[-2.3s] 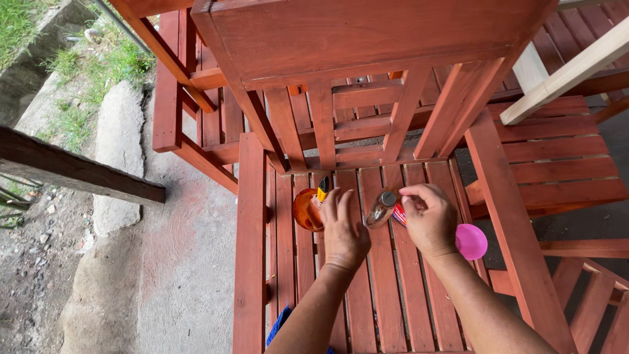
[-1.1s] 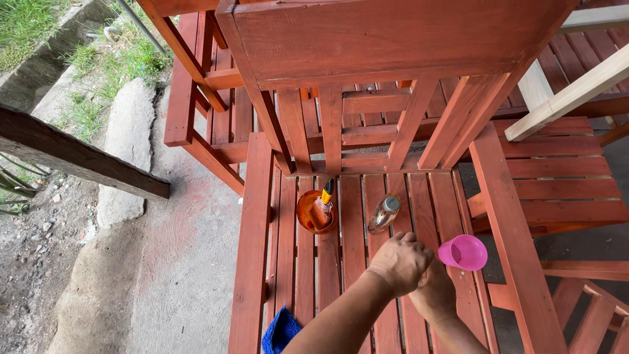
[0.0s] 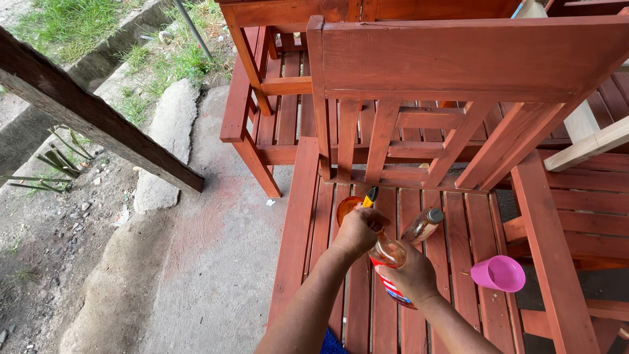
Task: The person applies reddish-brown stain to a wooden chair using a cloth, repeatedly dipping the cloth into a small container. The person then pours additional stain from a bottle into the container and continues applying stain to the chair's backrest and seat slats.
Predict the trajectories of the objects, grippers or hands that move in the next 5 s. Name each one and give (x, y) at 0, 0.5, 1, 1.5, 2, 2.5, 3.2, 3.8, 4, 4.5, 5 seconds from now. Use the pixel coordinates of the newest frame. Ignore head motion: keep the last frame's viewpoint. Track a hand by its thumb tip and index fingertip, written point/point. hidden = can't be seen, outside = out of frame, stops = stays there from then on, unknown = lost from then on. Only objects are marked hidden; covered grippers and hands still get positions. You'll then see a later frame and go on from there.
large amber varnish bottle: (394, 272) (393, 266) (391, 274) (389, 276) (388, 274) (389, 274) (389, 271) (384, 273) (379, 268) (372, 244) (368, 237)
left hand: (374, 232)/(388, 220) (357, 202)/(350, 204) (344, 208)/(341, 201) (344, 209)/(342, 204) (343, 213)/(340, 208) (342, 213)/(340, 208) (344, 218)/(344, 212) (338, 218)/(339, 215) stops
right hand: (377, 269)/(388, 248) (379, 266)/(392, 245) (376, 267)/(390, 250) (374, 268)/(384, 249) (370, 268)/(382, 245) (362, 261)/(381, 244) (366, 268)/(378, 246) (360, 249)/(365, 247) (364, 241)/(363, 246) (368, 221)/(361, 233) (372, 214)/(364, 226)

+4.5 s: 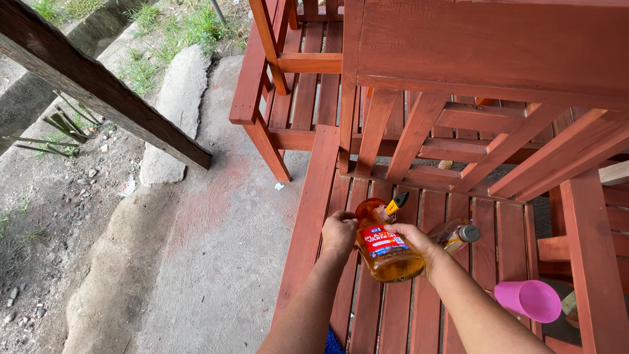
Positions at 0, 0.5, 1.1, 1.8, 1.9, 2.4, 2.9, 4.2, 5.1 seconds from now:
large amber varnish bottle: (388, 251) (385, 243) (381, 244) (384, 237) (384, 238) (385, 231) (401, 221) (408, 229) (403, 267)
right hand: (387, 225)/(377, 236) (392, 218)/(381, 229) (392, 232)/(383, 235) (393, 217)/(383, 223) (393, 221)/(383, 226) (397, 219)/(390, 211) (422, 214)/(396, 213) (432, 223)/(407, 221) (421, 279)/(418, 236)

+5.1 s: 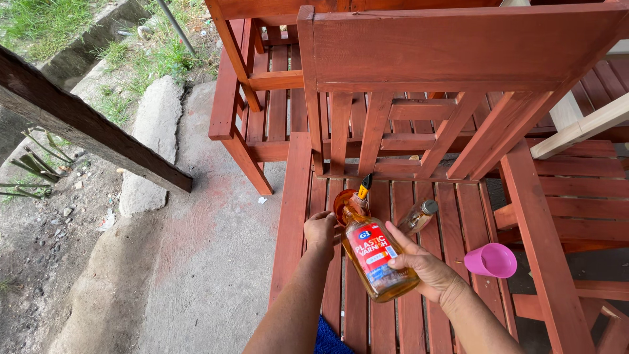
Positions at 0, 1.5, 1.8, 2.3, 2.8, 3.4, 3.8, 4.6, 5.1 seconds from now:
large amber varnish bottle: (377, 255) (392, 268) (394, 282) (376, 267) (451, 285) (479, 289) (461, 289) (359, 323) (380, 318)
pink plastic cup: (491, 261) (491, 261) (491, 261) (491, 261) (491, 261) (502, 265) (488, 277) (373, 305) (399, 301)
blue cloth: (329, 338) (329, 338) (329, 338) (329, 338) (329, 338) (329, 338) (329, 338) outside outside
gold bottle cap: hidden hidden hidden hidden (458, 243) (477, 245) (457, 254) (352, 294) (378, 282)
left hand: (333, 213)/(334, 212) (358, 211)/(351, 215) (373, 223)/(363, 221) (361, 211)/(355, 209) (405, 254)/(398, 255) (445, 281)/(439, 274) (418, 291)/(410, 284) (326, 333)/(315, 320) (331, 344)/(330, 328)
right hand: (393, 261)/(388, 226) (396, 285)/(402, 252) (394, 298)/(385, 260) (371, 277)/(376, 246) (440, 293)/(461, 263) (471, 298)/(484, 276) (456, 304)/(470, 280) (354, 343)/(366, 309) (372, 334)/(387, 305)

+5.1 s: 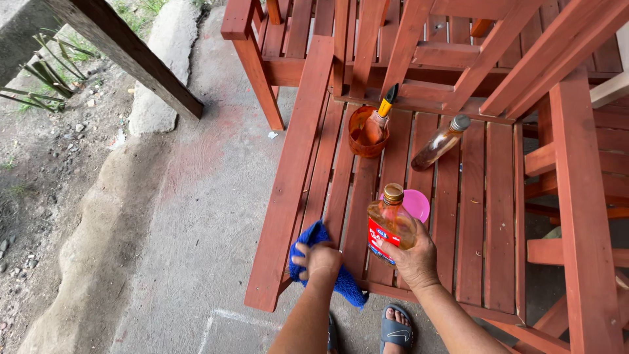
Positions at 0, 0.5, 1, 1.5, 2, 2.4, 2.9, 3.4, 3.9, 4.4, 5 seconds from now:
large amber varnish bottle: (390, 227) (419, 220) (456, 205) (506, 173) (521, 158) (597, 143) outside outside hidden hidden hidden
pink plastic cup: (415, 206) (450, 201) (493, 192) (549, 160) (562, 143) outside outside hidden hidden hidden hidden
blue cloth: (322, 261) (330, 262) (374, 256) (471, 174) (478, 173) (566, 157) outside outside hidden hidden hidden
gold bottle cap: (393, 193) (430, 185) (474, 170) (525, 137) (536, 121) (625, 101) outside hidden hidden hidden hidden
left hand: (333, 255)/(334, 243) (330, 252)/(329, 243) (372, 224)/(376, 212) (457, 144)/(434, 118) (449, 144)/(445, 136) (532, 104)/(526, 98) outside outside unknown
right hand: (379, 241)/(399, 216) (403, 231)/(431, 211) (437, 217)/(467, 200) (487, 187)/(520, 168) (501, 172)/(531, 154) (563, 162)/(620, 146) outside unknown

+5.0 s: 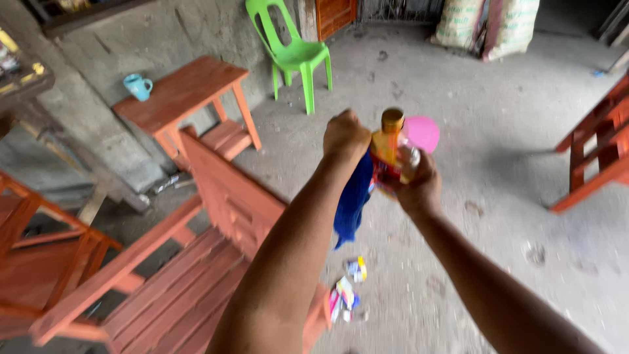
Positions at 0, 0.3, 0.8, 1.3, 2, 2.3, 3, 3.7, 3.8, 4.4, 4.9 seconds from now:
large amber varnish bottle: (391, 153) (368, 106) (320, 68) (260, 54) (192, 67) (180, 75) (179, 91) (182, 93) (183, 92) (181, 92) (178, 94)
pink plastic cup: (421, 134) (387, 83) (328, 44) (262, 32) (188, 47) (174, 55) (170, 71) stops
blue cloth: (353, 202) (340, 141) (311, 93) (255, 72) (189, 81) (172, 84) (164, 84) (163, 86) (166, 85) (167, 90) (165, 104)
gold bottle cap: (392, 120) (366, 76) (312, 47) (252, 39) (180, 57) (168, 66) (167, 88) (174, 87) stops
left hand: (358, 135)/(358, 133) (338, 93)/(338, 92) (294, 69)/(291, 68) (238, 58)/(236, 58) (173, 78)/(170, 78) (162, 85)/(158, 85) (153, 88)/(142, 88) (156, 92)/(141, 92) (163, 90)/(149, 91) (164, 93)/(149, 92) (165, 105)/(153, 112)
right hand: (380, 177)/(404, 149) (359, 125)/(375, 105) (318, 83)/(322, 63) (261, 67)/(262, 54) (196, 75)/(191, 64) (183, 82)/(179, 73) (186, 97)/(178, 88) (186, 100)/(180, 90) (187, 99)/(181, 88) (184, 98)/(180, 87) (178, 75)/(179, 77)

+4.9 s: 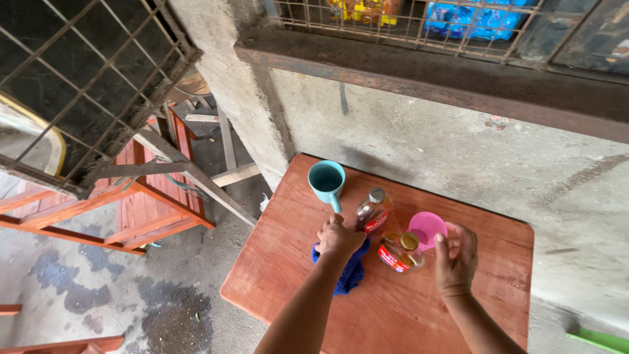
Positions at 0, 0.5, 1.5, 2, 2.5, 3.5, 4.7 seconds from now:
small silver-capped varnish bottle: (372, 211) (376, 204) outside hidden hidden outside outside
left hand: (360, 233)/(339, 218) (385, 218)/(369, 198) outside unknown
right hand: (439, 234)/(446, 225) (409, 199)/(416, 193) outside unknown

